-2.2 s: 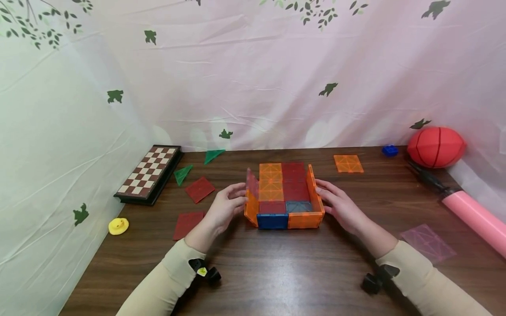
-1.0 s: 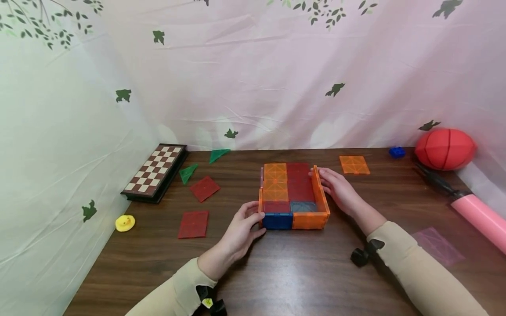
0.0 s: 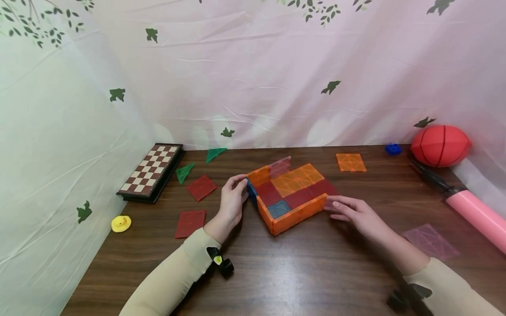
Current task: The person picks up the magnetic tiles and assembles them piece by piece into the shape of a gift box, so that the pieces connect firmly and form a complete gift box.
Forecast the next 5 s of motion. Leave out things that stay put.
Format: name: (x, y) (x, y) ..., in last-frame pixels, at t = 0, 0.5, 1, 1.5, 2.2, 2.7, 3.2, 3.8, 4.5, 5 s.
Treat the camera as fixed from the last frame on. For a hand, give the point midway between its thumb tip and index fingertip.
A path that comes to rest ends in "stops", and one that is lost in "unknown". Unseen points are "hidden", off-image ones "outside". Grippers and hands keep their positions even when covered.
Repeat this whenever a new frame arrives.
orange square tile: (351, 162) (351, 162) (351, 162) (351, 162) (351, 162) (351, 162) (351, 162) (345, 160) (333, 149) (286, 160)
left hand: (250, 178) (244, 183) (253, 193) (255, 190) (260, 194) unknown
right hand: (335, 201) (337, 181) (336, 182) (342, 198) (334, 184) (322, 185) (334, 169) (352, 156) (336, 147) (287, 163)

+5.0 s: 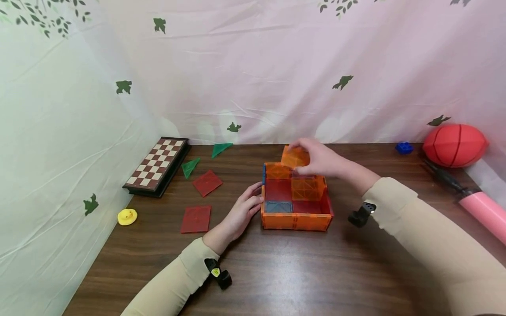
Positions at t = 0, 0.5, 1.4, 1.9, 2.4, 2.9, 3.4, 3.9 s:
orange square tile: (295, 157) (275, 173) stops
translucent purple square tile: (448, 246) (448, 246) (448, 246) (448, 246) (441, 242) (429, 233) (370, 184) (316, 171)
right hand: (296, 160) (275, 177) (312, 162) (407, 197) (439, 245) (432, 238) (368, 192) (317, 177)

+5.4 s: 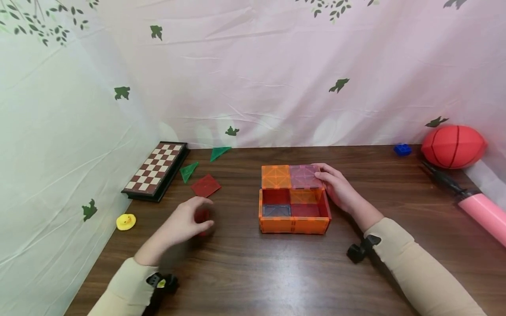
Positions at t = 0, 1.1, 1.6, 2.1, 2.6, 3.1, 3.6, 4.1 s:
red square tile: (202, 219) (238, 201) (278, 201) stops
red square tile: (206, 186) (206, 186) (206, 186) (206, 186) (206, 186) (206, 186) (215, 185) (217, 183)
left hand: (216, 215) (247, 205) (284, 205) (288, 206) (286, 203) (227, 180) (214, 186) (218, 184)

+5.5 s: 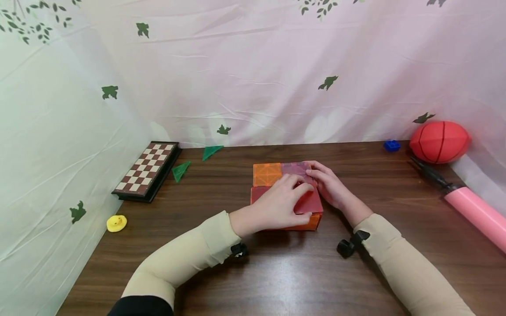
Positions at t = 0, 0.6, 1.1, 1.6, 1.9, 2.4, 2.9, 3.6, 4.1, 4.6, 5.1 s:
orange square tile: (267, 174) (267, 174) (267, 174) (267, 175) (265, 176) (261, 186) (265, 200) (266, 202) (270, 204) stops
translucent purple square tile: (295, 170) (295, 170) (295, 170) (297, 174) (295, 172) (282, 169) (271, 175) stops
red square tile: (259, 194) (259, 194) (259, 194) (266, 200) (269, 202) (284, 207) (299, 207) (302, 206) (305, 205) stops
red square tile: (308, 201) (303, 199) (303, 199) (302, 199) (304, 197) (307, 185) (302, 180) stops
left hand: (316, 205) (296, 181) (260, 163) (260, 168) (258, 171) (249, 190) (250, 216) (251, 188) (260, 197) (246, 189) (188, 166)
right hand: (309, 168) (309, 167) (318, 173) (319, 204) (321, 201) (329, 191) (325, 180) (326, 192) (323, 195) (323, 192) (323, 186)

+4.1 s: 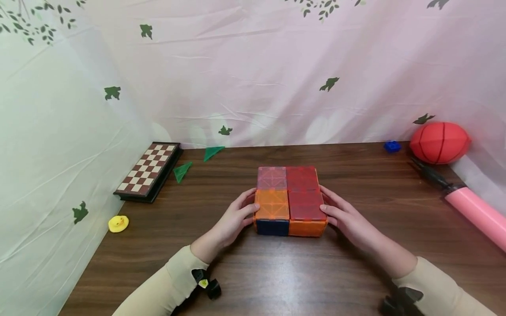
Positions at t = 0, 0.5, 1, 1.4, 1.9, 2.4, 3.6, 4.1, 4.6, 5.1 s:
light green triangle tile: (182, 171) (182, 171) (188, 166) (192, 170) (199, 177) (200, 176) (274, 185) (274, 185) (270, 187) (270, 187)
left hand: (262, 197) (248, 190) (189, 166) (193, 178) (195, 178) (198, 175) (272, 184) (271, 181) (226, 157) (217, 166)

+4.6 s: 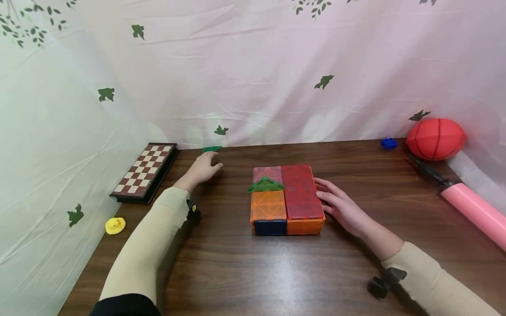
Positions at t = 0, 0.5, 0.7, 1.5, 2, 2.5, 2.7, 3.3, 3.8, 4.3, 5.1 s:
dark green triangle tile: (211, 149) (213, 155) (218, 165) (221, 172) (224, 175) (233, 164) (252, 157) (297, 172) (303, 178) (302, 182) (300, 181)
left hand: (222, 157) (214, 166) (218, 177) (219, 173) (220, 170) (232, 159) (250, 153) (296, 169) (301, 175) (299, 178) (298, 179)

